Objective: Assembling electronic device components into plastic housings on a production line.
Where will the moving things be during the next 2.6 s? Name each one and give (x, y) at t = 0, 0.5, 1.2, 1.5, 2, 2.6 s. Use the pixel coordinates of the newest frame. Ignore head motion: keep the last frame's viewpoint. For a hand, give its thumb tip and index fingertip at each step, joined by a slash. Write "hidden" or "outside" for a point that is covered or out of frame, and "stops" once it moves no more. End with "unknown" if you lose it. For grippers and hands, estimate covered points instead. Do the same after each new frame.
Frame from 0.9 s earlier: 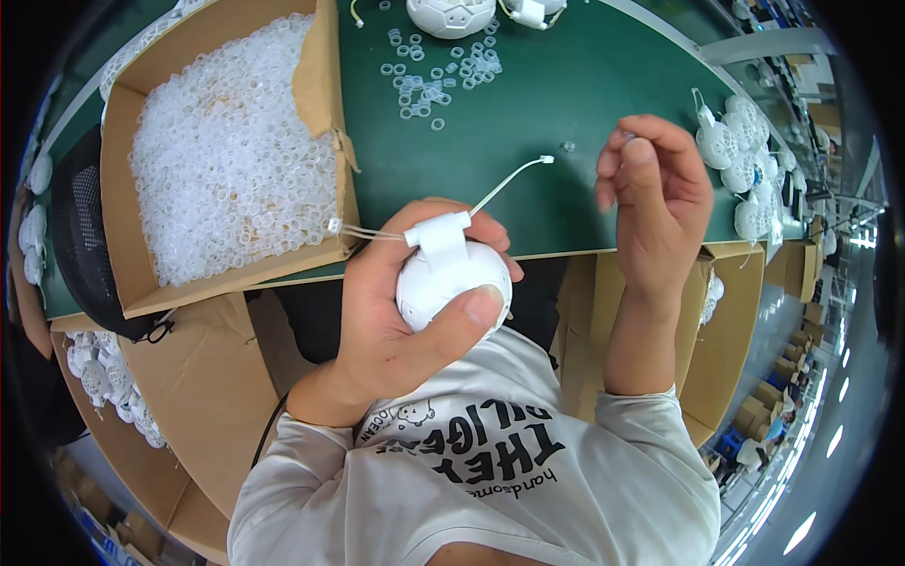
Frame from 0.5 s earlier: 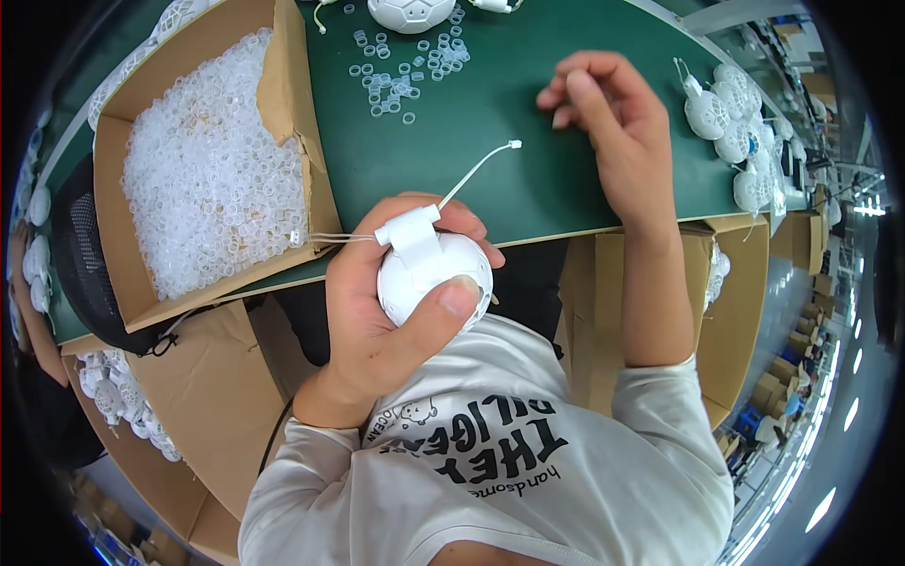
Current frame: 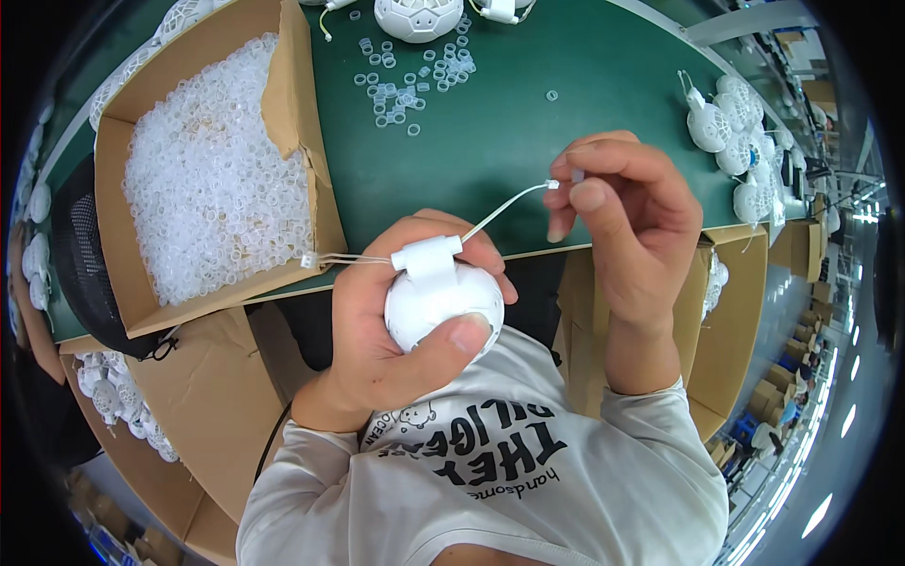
white round plastic housing with wires: (441, 299) (428, 324) (432, 337) (439, 319) (455, 333) (407, 333)
small clear plastic ring: (577, 175) (557, 214) (541, 234) (520, 270) (488, 323) hidden
left hand: (477, 324)/(478, 246) (471, 357)/(473, 270) (468, 369)/(483, 295) (470, 362)/(473, 265) (470, 346)/(465, 277) (446, 348)/(440, 311)
right hand: (585, 187)/(574, 156) (563, 222)/(550, 188) (540, 251)/(521, 210) (518, 262)/(504, 228) (469, 358)/(507, 295) (440, 364)/(489, 309)

